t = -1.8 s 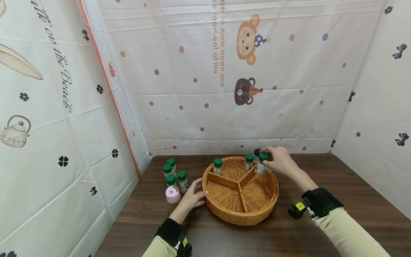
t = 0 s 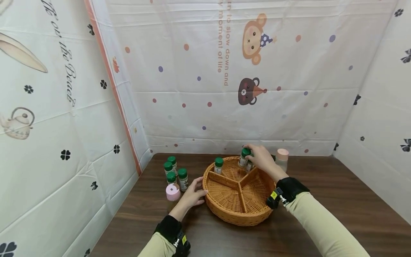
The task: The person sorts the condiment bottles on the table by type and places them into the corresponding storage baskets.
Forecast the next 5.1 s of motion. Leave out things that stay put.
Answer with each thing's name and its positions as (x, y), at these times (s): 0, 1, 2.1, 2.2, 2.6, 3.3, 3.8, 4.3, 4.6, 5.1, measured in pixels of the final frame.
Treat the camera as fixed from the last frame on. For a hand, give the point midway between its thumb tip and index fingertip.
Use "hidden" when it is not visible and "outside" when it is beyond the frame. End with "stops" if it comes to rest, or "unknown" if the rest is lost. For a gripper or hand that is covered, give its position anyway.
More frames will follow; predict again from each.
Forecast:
green-capped spice bottle: (244, 158) (243, 162) (241, 162) (240, 162) (240, 164) stops
right hand: (246, 153) (245, 157) (243, 156) (242, 156) (237, 154) (225, 153) (208, 156) (190, 162) (184, 166) (180, 174)

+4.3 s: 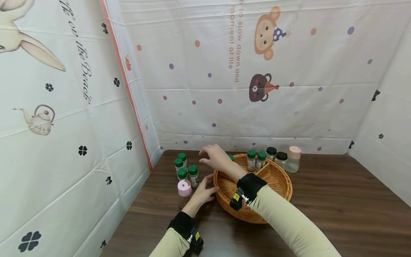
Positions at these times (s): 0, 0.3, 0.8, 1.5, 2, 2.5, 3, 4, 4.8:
green-capped spice bottle: (194, 176) (194, 176) (194, 176) (195, 175) (197, 167) (205, 157) (213, 153) (233, 147) (243, 153)
right hand: (201, 159) (195, 163) (191, 171) (193, 169) (197, 161) (205, 152) (213, 148) (235, 142) (244, 147)

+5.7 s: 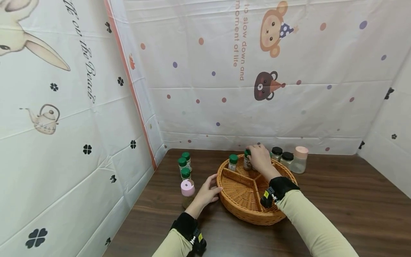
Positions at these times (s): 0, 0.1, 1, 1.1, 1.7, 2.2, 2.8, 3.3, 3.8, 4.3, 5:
right hand: (249, 153) (249, 153) (244, 149) (243, 149) (230, 149) (214, 151) (200, 156) (193, 161) (186, 168) (186, 174) (186, 174)

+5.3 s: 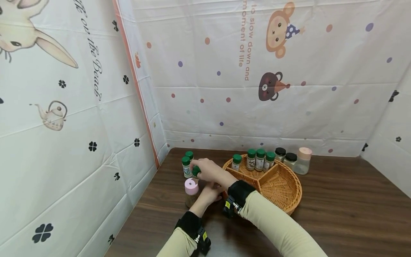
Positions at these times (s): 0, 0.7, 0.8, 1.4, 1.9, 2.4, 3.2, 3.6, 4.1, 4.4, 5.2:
green-capped spice bottle: (196, 173) (206, 163) (209, 159) (236, 141) (245, 149) (247, 158) (245, 161) (245, 161) (245, 161) (248, 156) (248, 156)
right hand: (194, 173) (208, 160) (211, 157) (238, 140) (247, 144) (246, 151) (244, 155) (244, 155) (243, 156) (240, 154) (222, 148)

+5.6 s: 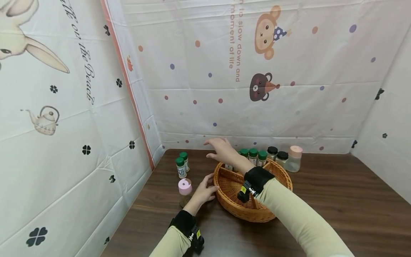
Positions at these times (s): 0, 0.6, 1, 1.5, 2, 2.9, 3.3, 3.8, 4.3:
right hand: (206, 151) (199, 151) (194, 150) (190, 150) (186, 153) (181, 161) (181, 165) stops

